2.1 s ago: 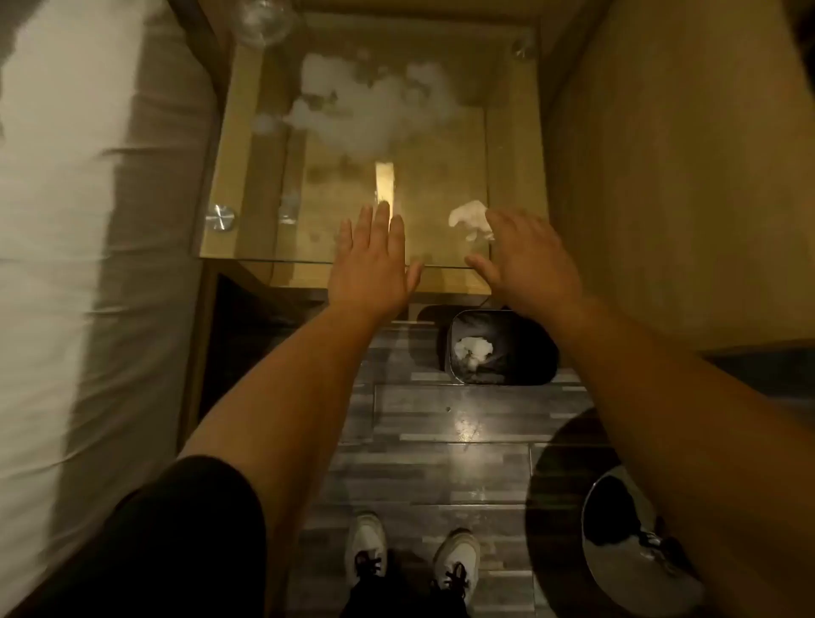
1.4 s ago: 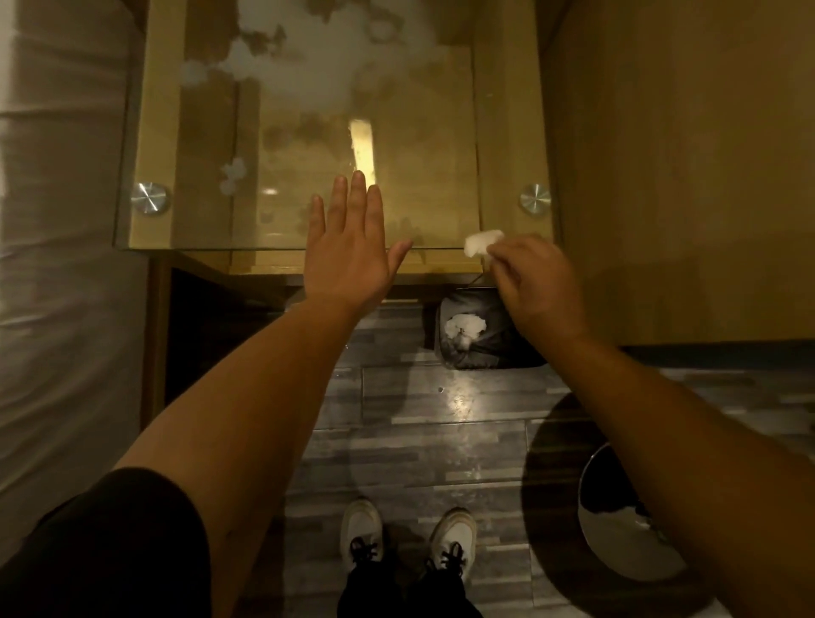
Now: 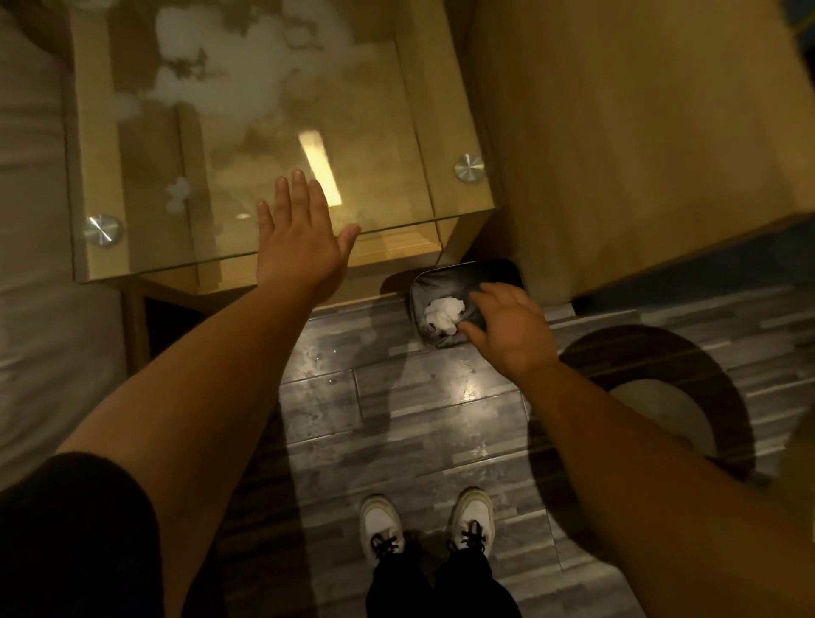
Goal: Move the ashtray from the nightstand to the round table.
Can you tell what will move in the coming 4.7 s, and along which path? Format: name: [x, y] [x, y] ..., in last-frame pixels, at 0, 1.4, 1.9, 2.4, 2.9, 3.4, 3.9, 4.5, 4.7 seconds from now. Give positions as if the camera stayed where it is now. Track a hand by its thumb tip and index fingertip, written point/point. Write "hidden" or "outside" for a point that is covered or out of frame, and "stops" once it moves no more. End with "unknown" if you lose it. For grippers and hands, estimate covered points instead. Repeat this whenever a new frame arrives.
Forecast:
left hand: [354, 222]/[310, 182] outside outside outside [99, 7]/outside outside outside unknown
right hand: [463, 327]/[476, 297] [128, 162]/[167, 12] outside outside [103, 7]/outside outside outside unknown

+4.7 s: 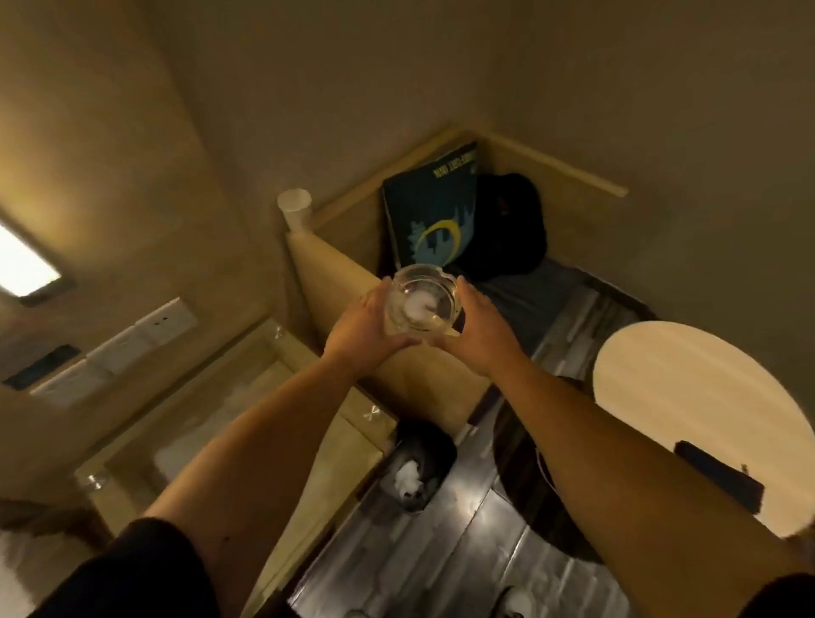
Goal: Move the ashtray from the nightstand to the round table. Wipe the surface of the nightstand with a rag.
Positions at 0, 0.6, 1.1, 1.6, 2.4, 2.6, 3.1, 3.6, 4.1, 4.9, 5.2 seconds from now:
round glass ashtray: [423, 301] [734, 349] [764, 390] [708, 406] [697, 412] [697, 412] [697, 412] [697, 412] [697, 412] hidden hidden
dark folded rag: [719, 477] [719, 477] [719, 477] [719, 477] [719, 477] [719, 477] [719, 477] [702, 495] [668, 520] [280, 587] [217, 589]
left hand: [424, 337]/[391, 274] [729, 380]/[702, 320] [763, 413]/[743, 362] [709, 426]/[696, 387] [690, 426]/[684, 380] [718, 419]/[708, 384] [756, 509]/[746, 468] [715, 539]/[719, 490] [657, 520]/[666, 483] outside/[244, 567] outside/[173, 576]
right hand: [426, 333]/[461, 274] [729, 380]/[770, 335] [754, 415]/[799, 390] [699, 426]/[736, 406] [708, 436]/[740, 417] [765, 449]/[791, 434] [813, 508]/outside [800, 530]/[812, 513] [731, 500]/[730, 474] [362, 529]/[351, 480] [287, 519]/[273, 474]

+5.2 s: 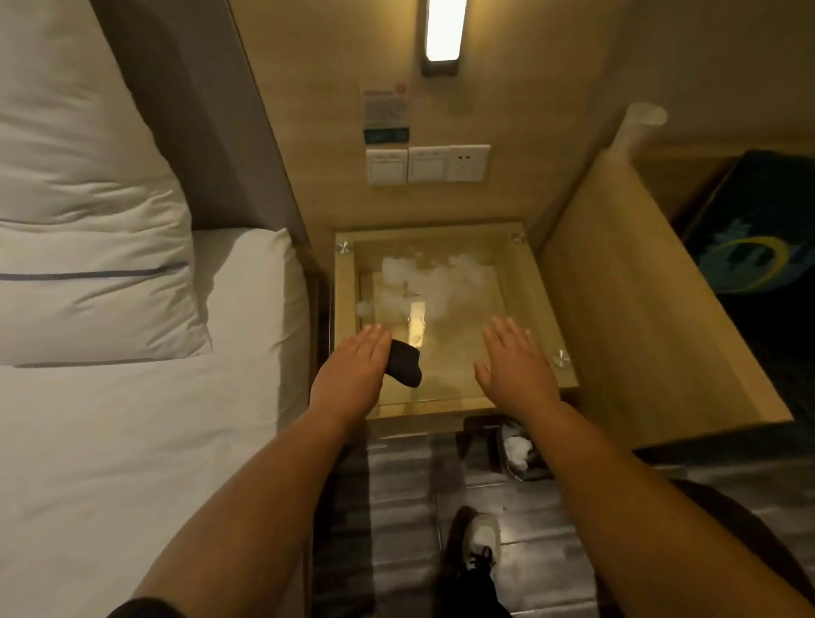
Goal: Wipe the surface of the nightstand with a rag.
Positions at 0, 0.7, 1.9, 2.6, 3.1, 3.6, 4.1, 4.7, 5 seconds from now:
dark folded rag: [396, 362] [417, 320] [359, 238] [353, 242] [366, 336] [375, 419] [370, 260] [389, 233] [386, 237]
left hand: [375, 372]/[386, 323] [411, 325]/[408, 291] [358, 236]/[355, 221] [365, 247]/[360, 229] [374, 347]/[372, 321] [387, 430]/[385, 409] [366, 253]/[368, 252] [394, 235]/[394, 220] [398, 239]/[394, 221]
right hand: [476, 358]/[487, 318] [475, 298]/[486, 274] [469, 302]/[480, 283] [469, 302]/[480, 284] [471, 302]/[480, 281] [470, 299]/[480, 278] [470, 301]/[480, 285] stops

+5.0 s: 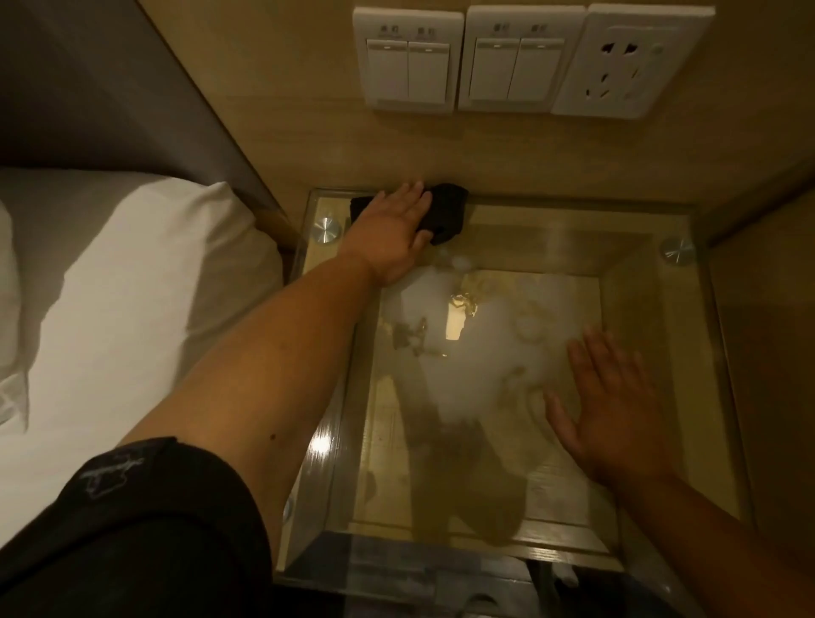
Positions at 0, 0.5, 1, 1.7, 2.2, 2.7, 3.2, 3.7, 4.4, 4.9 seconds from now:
dark folded rag: [410, 213] [402, 262] [389, 359] [386, 523] [383, 585] [409, 378] [462, 216] [458, 237] [439, 406] [425, 536]
left hand: [427, 227]/[425, 186] [419, 282]/[418, 237] [408, 383]/[406, 329] [406, 566]/[404, 492] outside/[399, 560] [397, 357]/[413, 352] [482, 231]/[482, 188] [480, 255]/[480, 212] [459, 437]/[463, 377] [447, 583]/[450, 505]

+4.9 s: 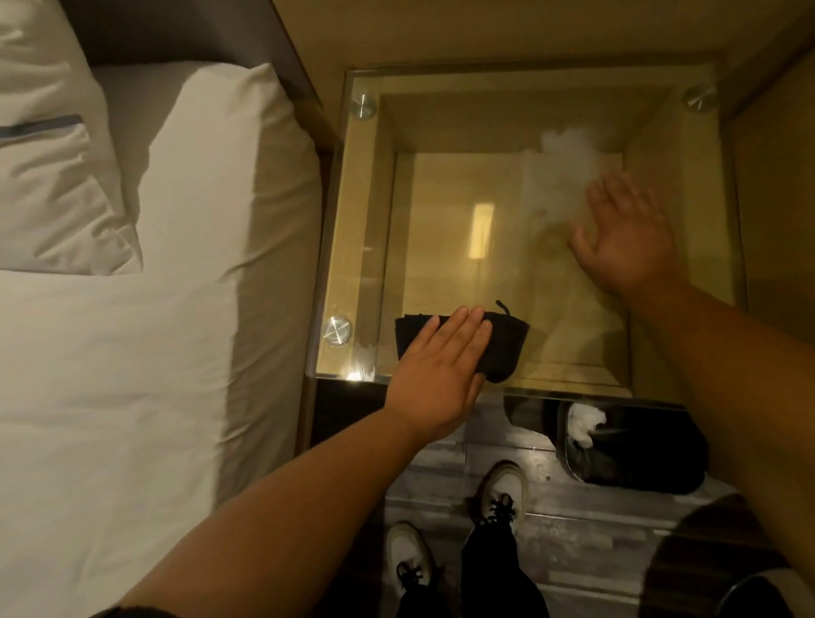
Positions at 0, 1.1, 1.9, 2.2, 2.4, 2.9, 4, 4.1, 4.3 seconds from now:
dark folded rag: [462, 343] [470, 215] [547, 90] [539, 135] [535, 186] [525, 310] [518, 273] [531, 176] [603, 33]
left hand: [481, 372]/[482, 321] [442, 171]/[466, 184] [560, 114]/[565, 70] [553, 160]/[558, 116] [553, 210]/[555, 167] [540, 344]/[546, 291] [504, 239]/[517, 247] [524, 143]/[531, 150] [602, 53]/[595, 46]
right hand: [574, 225]/[595, 183] [578, 223]/[595, 184] [578, 225]/[592, 189] [610, 214]/[615, 184] [620, 216]/[622, 187] [636, 242]/[646, 209] [639, 243]/[643, 219] stops

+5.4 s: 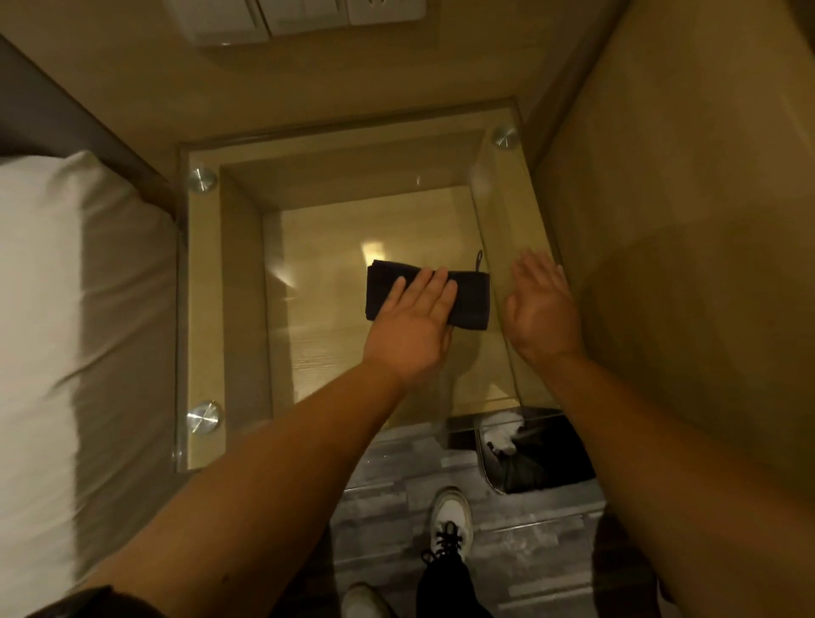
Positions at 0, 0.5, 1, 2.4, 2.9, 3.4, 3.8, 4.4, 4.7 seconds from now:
dark folded rag: [428, 294] [427, 405] [411, 436] [467, 298] [447, 401] [409, 427] [399, 420] [432, 487] outside
left hand: [448, 321]/[450, 275] [446, 448]/[445, 400] [423, 474]/[430, 429] [488, 323]/[496, 276] [473, 427]/[480, 374] [418, 461]/[431, 405] [372, 460]/[390, 402] [361, 509]/[397, 466] outside
right hand: [514, 291]/[515, 270] [512, 293]/[513, 260] [520, 307]/[520, 273] [557, 298]/[567, 259] [513, 391]/[511, 351] [460, 459]/[464, 410] [425, 471]/[425, 408] [489, 555]/[467, 504] outside

